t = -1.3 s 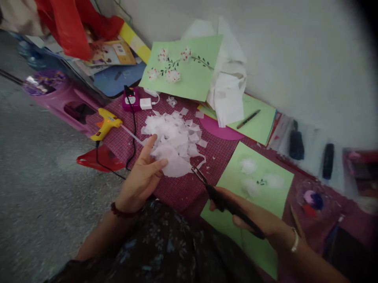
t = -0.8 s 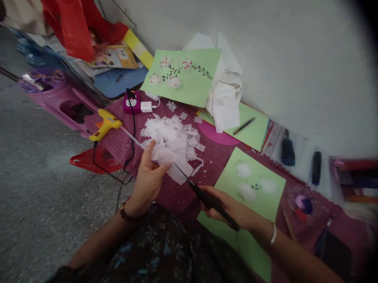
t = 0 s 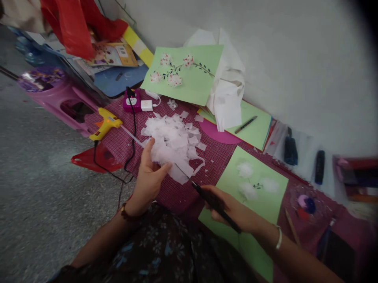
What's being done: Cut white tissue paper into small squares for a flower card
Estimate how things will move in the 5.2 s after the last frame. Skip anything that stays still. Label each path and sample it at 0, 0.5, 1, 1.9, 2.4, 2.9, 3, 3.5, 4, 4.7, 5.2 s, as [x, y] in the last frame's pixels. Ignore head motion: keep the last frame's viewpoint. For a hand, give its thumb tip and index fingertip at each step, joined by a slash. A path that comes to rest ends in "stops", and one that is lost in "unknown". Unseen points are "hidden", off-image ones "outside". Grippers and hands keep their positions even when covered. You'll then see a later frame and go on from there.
black-handled scissors: [207, 197] [207, 199] [206, 199] [207, 201] [208, 200] [211, 203] [215, 207] [215, 204] [208, 199] [207, 199] [206, 202]
folded white tissue paper piece: [174, 164] [174, 165] [176, 163] [178, 169] [182, 169] [183, 172] [186, 174] [182, 172] [170, 173] [176, 182] [179, 187]
left hand: [173, 163]/[154, 138] [182, 171]/[164, 145] [185, 171]/[169, 146] [181, 170]/[180, 163] [188, 174]/[188, 169] [184, 178]/[183, 177] [183, 177]/[179, 180] [185, 178]/[181, 175] [174, 179]/[166, 178] [180, 191]/[178, 192] [183, 199]/[182, 197]
right hand: [205, 218]/[195, 194] [204, 218]/[194, 194] [202, 215]/[194, 194] [208, 225]/[197, 193] [205, 218]/[195, 194] [212, 223]/[203, 203] [222, 225]/[207, 208] [226, 220]/[209, 217] [222, 203]/[199, 208] [218, 206]/[207, 216] [214, 213]/[204, 215]

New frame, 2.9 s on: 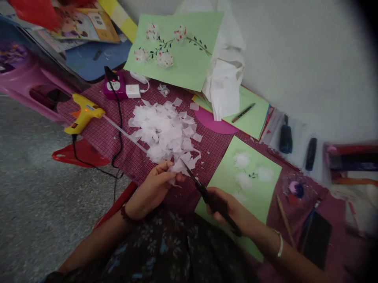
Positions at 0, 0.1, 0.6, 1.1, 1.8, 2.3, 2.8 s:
folded white tissue paper piece: [177, 167] [181, 169] [177, 166] [164, 168] [170, 177] [173, 183] [175, 183]
left hand: [179, 173]/[177, 173] [178, 172]/[174, 175] [180, 173]/[175, 170] [168, 176]/[159, 174] [174, 186]/[172, 187] [178, 196]/[178, 194] [178, 195]/[176, 192]
right hand: [209, 218]/[200, 196] [220, 220]/[203, 202] [224, 217]/[206, 212] [220, 198]/[195, 203] [216, 203]/[204, 211] [212, 209]/[201, 210] [219, 211]/[204, 205]

